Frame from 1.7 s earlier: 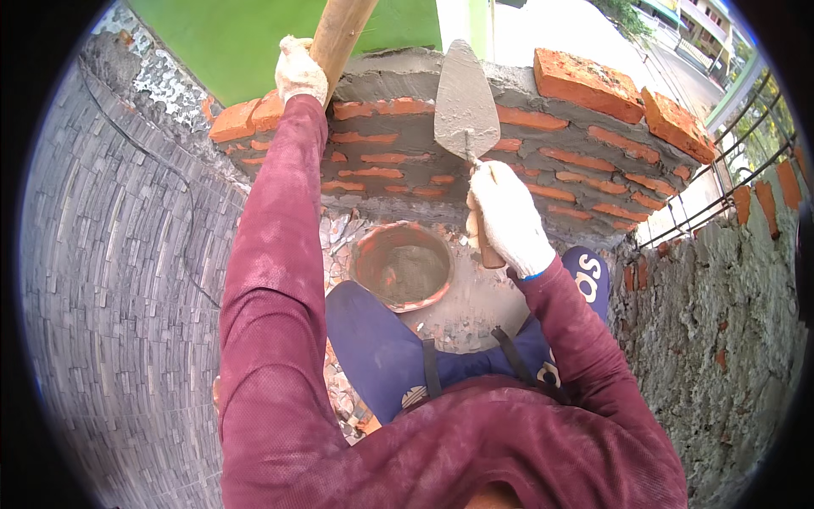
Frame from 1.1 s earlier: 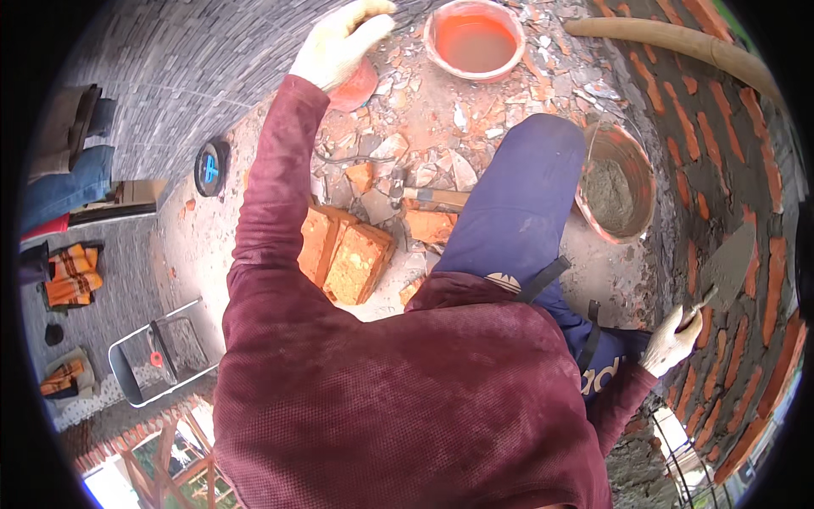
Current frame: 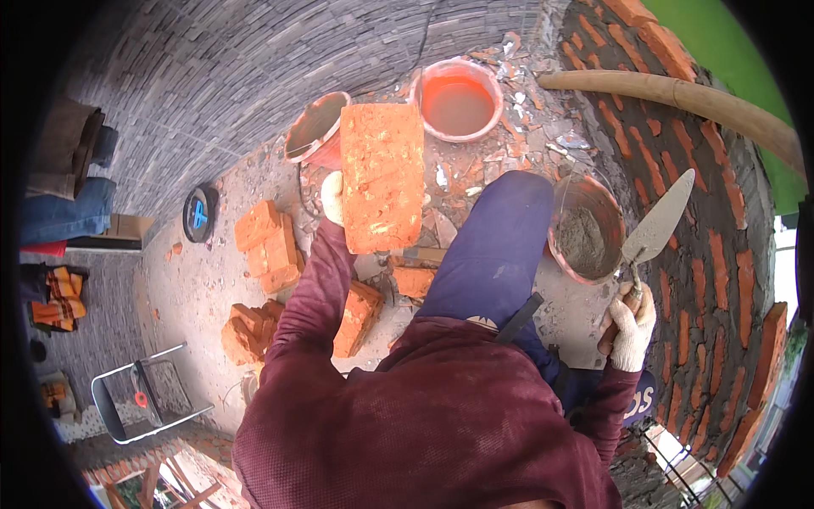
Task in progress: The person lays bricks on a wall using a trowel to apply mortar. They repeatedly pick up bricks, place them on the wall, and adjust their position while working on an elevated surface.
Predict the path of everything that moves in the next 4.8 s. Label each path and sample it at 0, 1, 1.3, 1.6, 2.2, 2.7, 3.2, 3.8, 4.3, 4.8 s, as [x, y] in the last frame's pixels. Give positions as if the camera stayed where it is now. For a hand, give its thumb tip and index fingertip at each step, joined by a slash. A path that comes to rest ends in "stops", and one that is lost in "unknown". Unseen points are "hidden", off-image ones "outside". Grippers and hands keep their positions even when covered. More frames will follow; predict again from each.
steel trowel with wooden handle: [649, 235] [700, 381] [740, 457] [716, 439] [719, 413] [723, 385] hidden hidden [801, 241] hidden
red clay brick: [382, 176] [689, 324] [768, 320] [778, 267] [773, 257] [774, 252] [775, 247] [776, 249] [773, 252] [775, 256]
left hand: [332, 173]/[370, 155] [671, 355]/[692, 294] [747, 311]/[795, 301] [769, 247]/[797, 265] [762, 232]/[790, 259] [762, 231]/[791, 250] [759, 223]/[779, 216] [762, 226]/[781, 220] [762, 227]/[780, 219] [756, 246]/[772, 214]
right hand: [618, 302]/[623, 289] [643, 361]/[655, 372] [717, 425]/[727, 417] [692, 410]/[696, 399] [686, 404]/[686, 390] [685, 390]/[681, 375] [771, 385]/[780, 379] unknown

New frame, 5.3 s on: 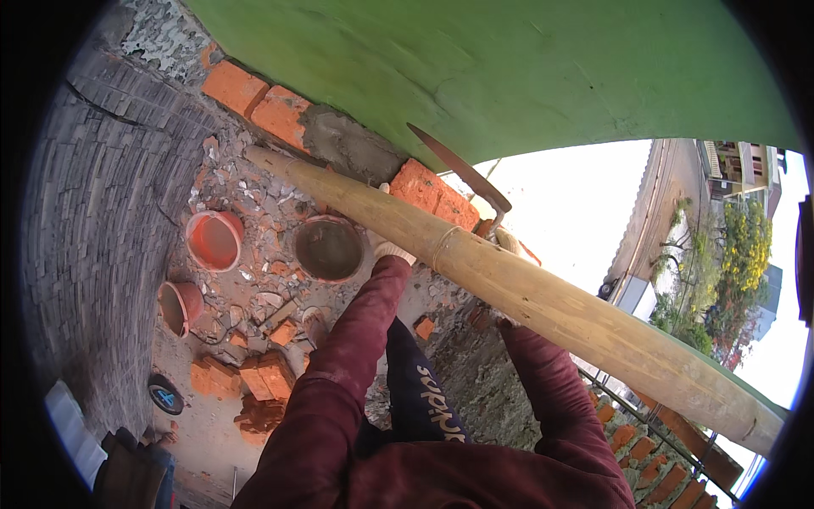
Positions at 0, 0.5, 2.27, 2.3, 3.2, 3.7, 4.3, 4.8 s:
steel trowel with wooden handle: [477, 182] [451, 195] [440, 200] [438, 202] [465, 202] [486, 187] [499, 212] [453, 191]
red clay brick: [432, 197] [425, 200] [420, 210] [420, 210] [430, 204] [425, 205] [420, 206] [409, 203]
left hand: [425, 212]/[386, 187] [415, 221]/[377, 191] [407, 211]/[395, 209] [409, 211]/[396, 208] [439, 236]/[430, 201] [433, 239]/[425, 200] [424, 241]/[417, 200] [420, 243]/[413, 202]
right hand: [505, 243]/[496, 233] [449, 247]/[460, 241] [457, 261]/[464, 246] [463, 264]/[470, 249] [476, 250]/[482, 236] [505, 256]/[508, 245] [502, 259]/[500, 254] [450, 245]/[448, 236]

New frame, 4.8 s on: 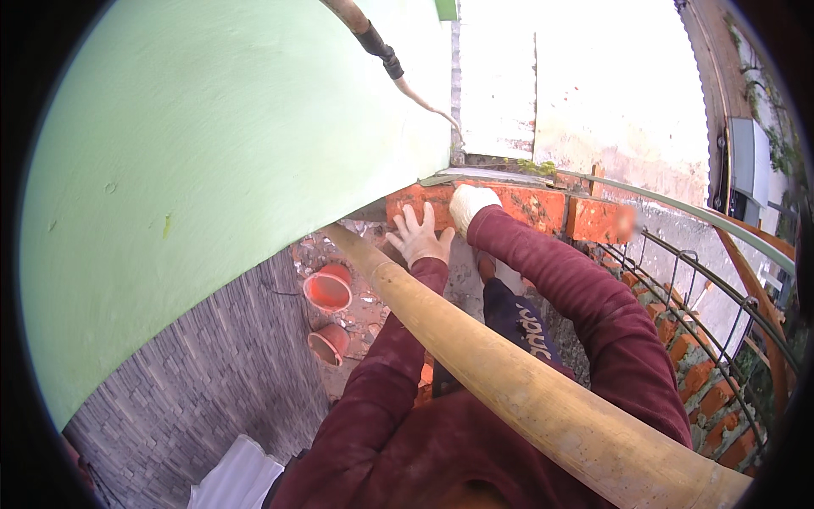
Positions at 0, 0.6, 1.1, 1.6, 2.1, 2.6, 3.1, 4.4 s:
steel trowel with wooden handle: [445, 179] [466, 178] [475, 186] [454, 181] [453, 179] [442, 176] [472, 184] [575, 311]
left hand: [449, 232]/[426, 204] [449, 233]/[425, 207] [450, 236]/[426, 209] [448, 236]/[426, 209] [451, 240]/[427, 208] [451, 243]/[428, 207] [449, 241]/[430, 208] [446, 248]/[431, 210]
right hand: [465, 226]/[465, 216] [498, 224]/[500, 200] [498, 234]/[499, 223] [474, 222]/[475, 209] [478, 213]/[480, 202] [466, 211]/[471, 196] [495, 233]/[499, 217] [550, 350]/[557, 347]

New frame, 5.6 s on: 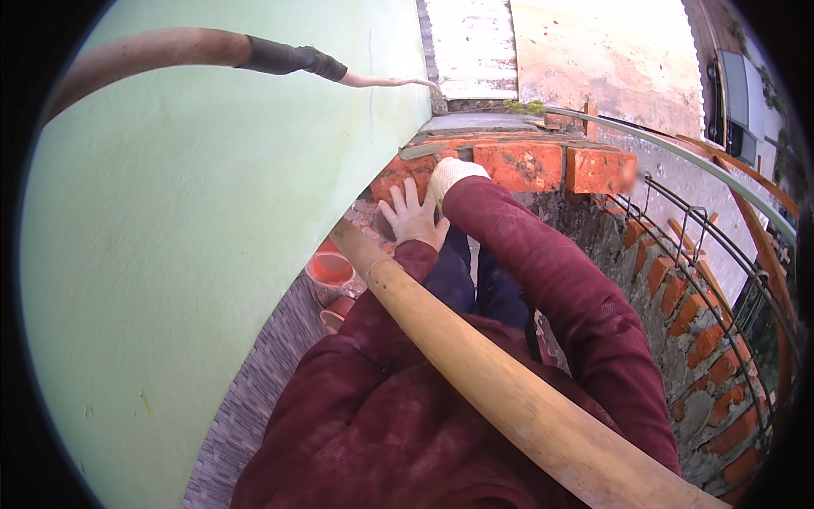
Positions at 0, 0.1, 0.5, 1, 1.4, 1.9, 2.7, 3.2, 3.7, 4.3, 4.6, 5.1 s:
steel trowel with wooden handle: [424, 151] [424, 153] [445, 142] [458, 145] [454, 139] [460, 135] [499, 181] [519, 192] [450, 190] [533, 233] [473, 197] [571, 237]
left hand: [445, 221]/[427, 188] [446, 222]/[428, 187] [443, 221]/[432, 183] [441, 220]/[431, 183] [442, 218]/[431, 180] [436, 222]/[424, 186] [445, 340]/[436, 331] [462, 358]/[456, 351] [437, 344]/[433, 334] outside unknown
right hand: [447, 203]/[444, 188] [448, 209]/[447, 192] [475, 192]/[478, 170] [483, 192]/[483, 180] [479, 176]/[475, 166] [504, 162]/[495, 152] [520, 199]/[521, 181] [537, 213]/[540, 200] [463, 213]/[465, 201] [531, 250]/[533, 240] [500, 231]/[501, 221] [571, 285]/[574, 279]

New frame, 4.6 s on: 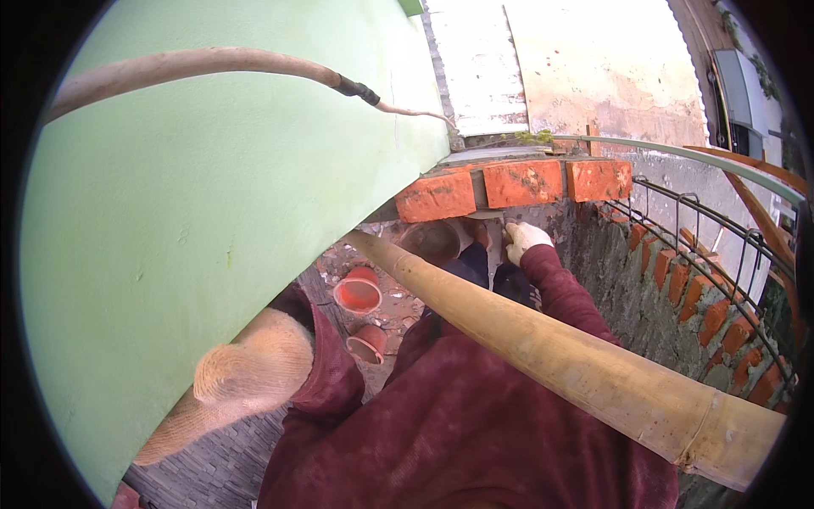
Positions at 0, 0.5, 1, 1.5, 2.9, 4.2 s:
steel trowel with wooden handle: [491, 215] [581, 245] [557, 86] [494, 76] [477, 102] [474, 107]
left hand: [192, 402]/[123, 382] [204, 338]/[143, 327] [360, 322]/[333, 313] [467, 222]/[463, 196] stops
right hand: [517, 245]/[517, 236] [584, 289]/[587, 284] [516, 118]/[514, 117] [465, 110]/[470, 109] [461, 132]/[468, 124] [464, 131]/[469, 121]

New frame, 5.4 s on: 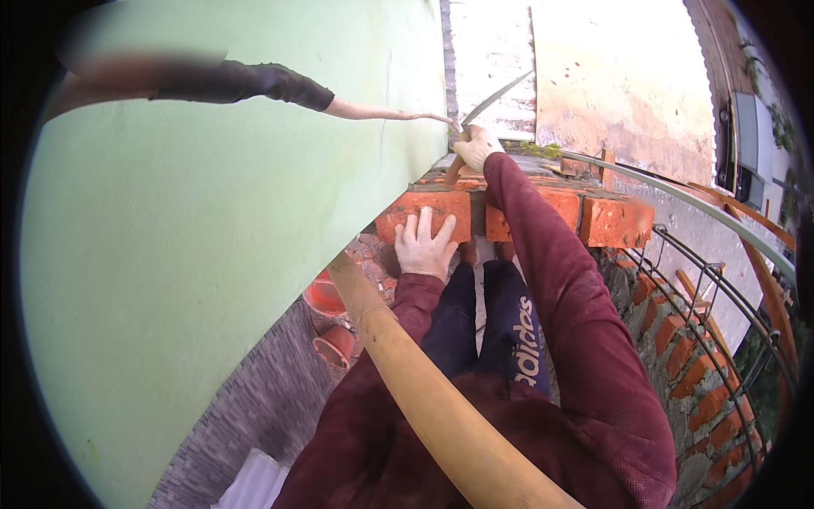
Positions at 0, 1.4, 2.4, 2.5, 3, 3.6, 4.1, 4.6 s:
steel trowel with wooden handle: [480, 109] [517, 70] [550, 194] [515, 201] [508, 234] [567, 232] [447, 232] [471, 226]
red clay brick: [425, 214] [425, 210] [431, 194] [439, 191] stops
left hand: [451, 245]/[453, 218] [452, 244]/[450, 213] [436, 250]/[429, 220] [438, 251]/[427, 222] [439, 388]/[429, 376] [468, 392]/[462, 383] [462, 413]/[455, 404] [447, 409]/[441, 400]
right hand: [457, 139]/[465, 134] [494, 115]/[507, 99] [584, 259]/[581, 237] [588, 278]/[586, 254] [519, 253]/[523, 238] [581, 255]/[580, 239] [466, 249]/[461, 228] [487, 259]/[488, 240]

